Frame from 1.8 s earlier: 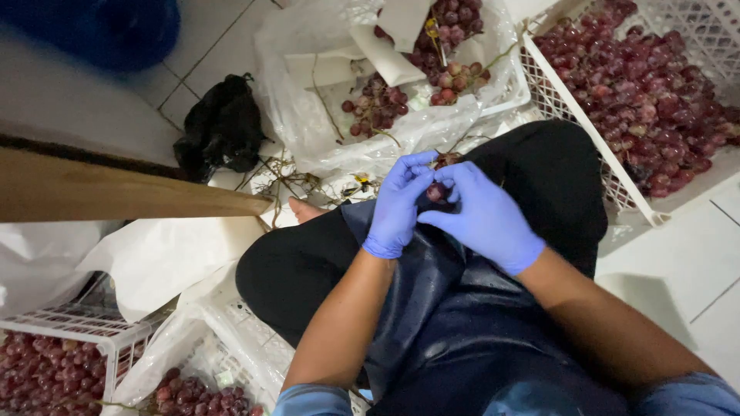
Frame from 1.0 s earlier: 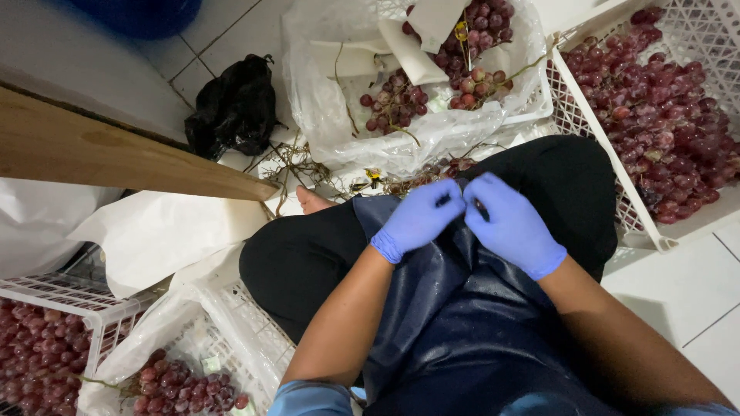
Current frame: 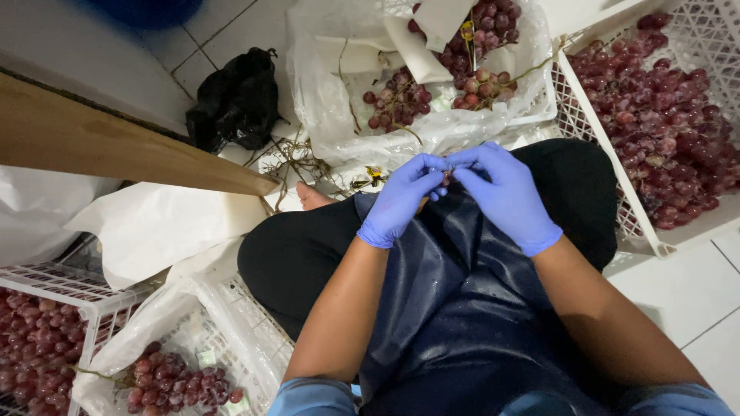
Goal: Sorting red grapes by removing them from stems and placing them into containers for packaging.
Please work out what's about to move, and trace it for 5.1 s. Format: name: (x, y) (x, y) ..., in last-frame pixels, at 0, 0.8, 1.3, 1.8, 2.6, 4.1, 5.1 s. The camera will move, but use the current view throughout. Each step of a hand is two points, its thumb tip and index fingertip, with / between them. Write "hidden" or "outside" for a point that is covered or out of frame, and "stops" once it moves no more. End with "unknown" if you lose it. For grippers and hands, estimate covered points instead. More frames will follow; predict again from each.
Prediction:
red grape bunch on stem: (397, 101) (397, 101) (392, 96) (401, 80) (400, 99) stops
small red grape sprig: hidden hidden hidden hidden (475, 130) (474, 161) (484, 178)
left hand: (442, 173)/(449, 164) (388, 122)/(387, 128) (397, 106)/(394, 117) (392, 98)/(393, 111) (462, 126)/(470, 115) (480, 171)/(474, 176) (480, 157)/(497, 170)
right hand: (458, 177)/(453, 165) (612, 112)/(616, 99) (404, 103)/(406, 103) (399, 109)/(394, 108) (492, 95)/(491, 94) (545, 151)/(535, 131) (716, 149)/(710, 153)

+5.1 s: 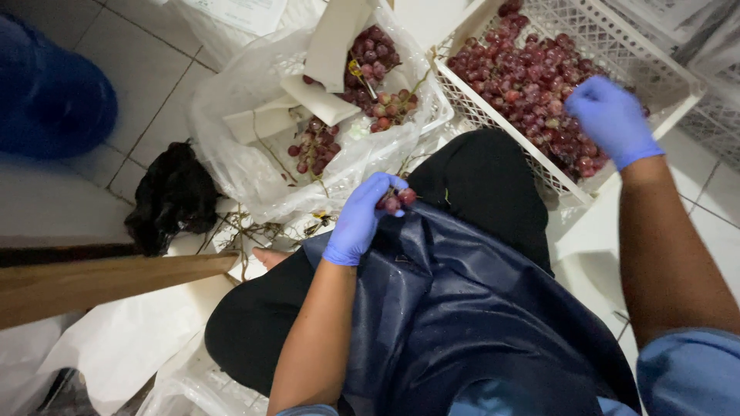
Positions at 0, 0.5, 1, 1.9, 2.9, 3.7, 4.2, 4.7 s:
small red grape sprig: (395, 199) (404, 207) (409, 212) (392, 209) (387, 203) (394, 202) (413, 186) hidden
left hand: (384, 182)/(404, 187) (410, 196)/(409, 196) (413, 199)/(416, 201) (394, 196)/(395, 195) (390, 185)/(392, 190) (397, 208)/(405, 186) (397, 185)/(404, 166) (278, 140)/(282, 131)
right hand: (574, 104)/(573, 108) (417, 193)/(389, 170) (418, 187)/(415, 190) (409, 176)/(407, 170) (388, 226)/(395, 193) (415, 186)/(414, 181) (426, 182)/(427, 177) (599, 56)/(599, 55)

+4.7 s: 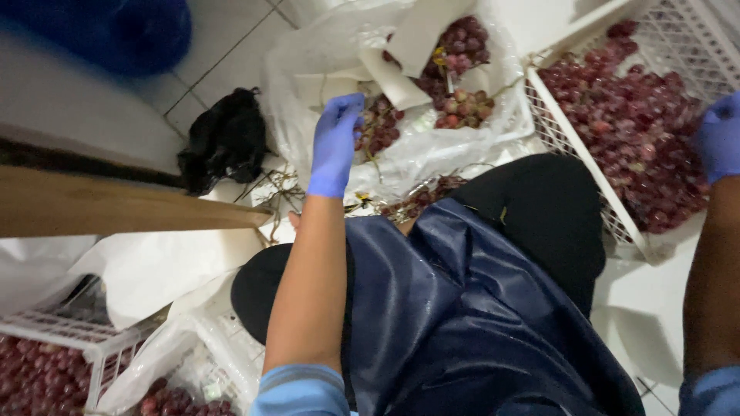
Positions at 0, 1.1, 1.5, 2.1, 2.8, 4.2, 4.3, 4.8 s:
red grape bunch on stem: (377, 125) (368, 93) (384, 132) (366, 145) (366, 145) (366, 145) (368, 141) (361, 145)
small red grape sprig: hidden hidden (401, 106) (416, 154) (428, 180) (643, 139) hidden hidden
left hand: (354, 110)/(360, 100) (370, 117)/(371, 116) (386, 137)/(376, 130) (422, 161)/(425, 146) (431, 171)/(431, 175) (335, 137)/(334, 128) (346, 144)/(338, 133) (347, 141)/(352, 142)
right hand: (713, 108)/(715, 108) (379, 112)/(382, 110) (393, 96)/(397, 100) (417, 141)/(420, 144) (439, 175)/(433, 166) (633, 135)/(644, 114) (659, 117)/(645, 107) (365, 138)/(367, 138)

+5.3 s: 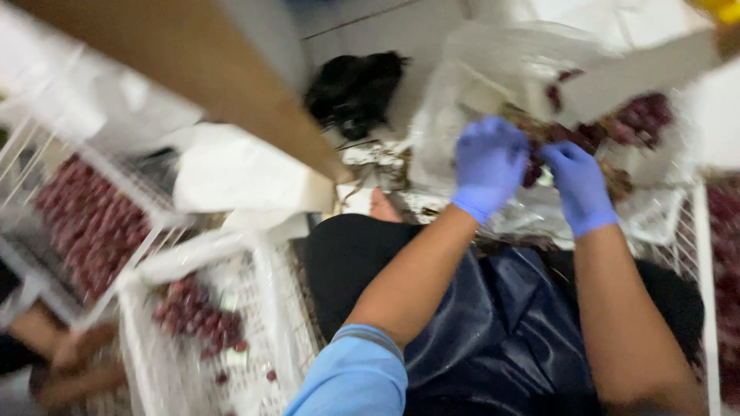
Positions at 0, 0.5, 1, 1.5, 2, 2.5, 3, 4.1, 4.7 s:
red grape bunch on stem: (532, 156) (500, 179) (519, 169) (510, 169) (487, 174) (489, 167) stops
small red grape sprig: hidden hidden hidden hidden (549, 181) (544, 247) (523, 264) (544, 263) (544, 266)
left hand: (520, 148)/(515, 144) (482, 186)/(488, 183) (496, 174)/(489, 175) (500, 174)/(500, 166) (494, 179)/(484, 166) (534, 225)/(538, 218) (527, 257)/(527, 254) (537, 251)/(544, 240) (542, 257)/(542, 254)
right hand: (549, 153)/(542, 154) (505, 176)/(504, 178) (543, 170)/(541, 169) (508, 165)/(510, 170) (577, 163)/(576, 167) (568, 228)/(565, 233) (528, 261)/(539, 249) (548, 268)/(554, 258) (555, 269)/(548, 243)

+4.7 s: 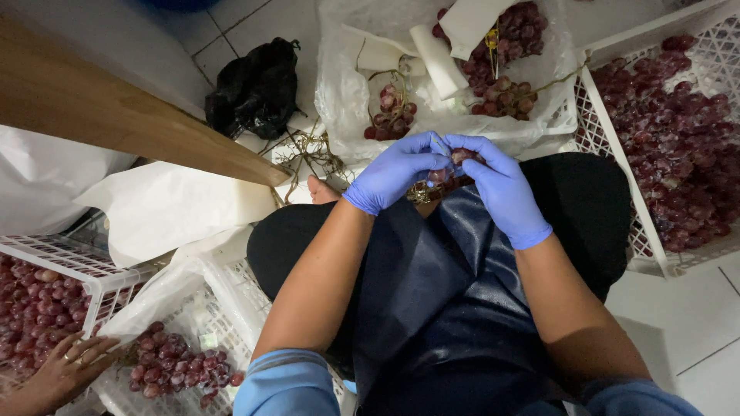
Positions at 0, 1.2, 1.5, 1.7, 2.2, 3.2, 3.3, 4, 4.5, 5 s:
small red grape sprig: (452, 166) (455, 161) (457, 158) (454, 160) (461, 169) (463, 196) (450, 192) (611, 178) hidden hidden
left hand: (450, 161)/(449, 159) (442, 143)/(439, 148) (440, 144)/(445, 145) (439, 146)/(444, 146) (444, 152)/(439, 153) (471, 191)/(470, 197) (463, 174)/(462, 180) (541, 153)/(562, 136) (394, 113)/(398, 104) (405, 122)/(406, 116)
right hand: (458, 163)/(444, 142) (448, 160)/(451, 152) (465, 153)/(460, 148) (465, 154)/(458, 144) (462, 161)/(462, 145) (500, 167)/(488, 169) (489, 169)/(484, 140) (644, 151)/(609, 150) outside (701, 97)/(724, 104)

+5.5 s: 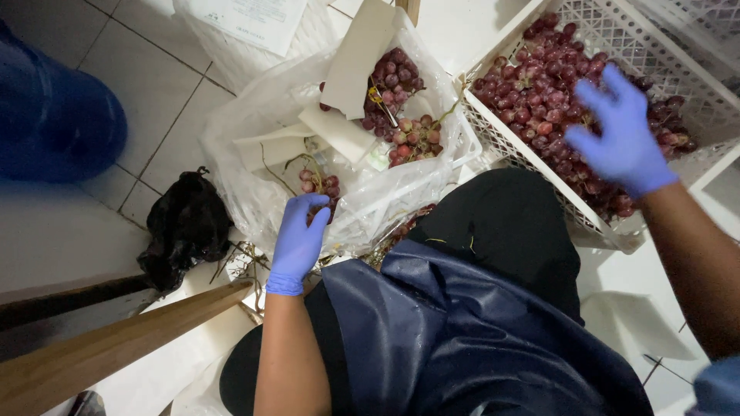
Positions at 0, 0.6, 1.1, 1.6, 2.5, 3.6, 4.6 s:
red grape bunch on stem: (319, 190) (318, 189) (319, 190) (321, 186) (310, 191) (301, 197) (291, 225)
small red grape sprig: hidden hidden hidden hidden hidden (333, 178) (335, 235)
pile of loose red grapes: (572, 116) (571, 118) (571, 110) (577, 107) (538, 146) stops
left hand: (326, 214)/(326, 202) (323, 214)/(322, 205) (324, 209)/(313, 201) (315, 195)/(312, 189) (298, 198)/(298, 194) (315, 189)/(314, 184) (345, 230)/(343, 219)
right hand: (571, 135)/(579, 86) (555, 90)/(542, 61) (561, 142)/(567, 111) (639, 154)/(646, 142) (308, 189)/(312, 178) (338, 165)/(338, 160) (354, 231)/(355, 216)

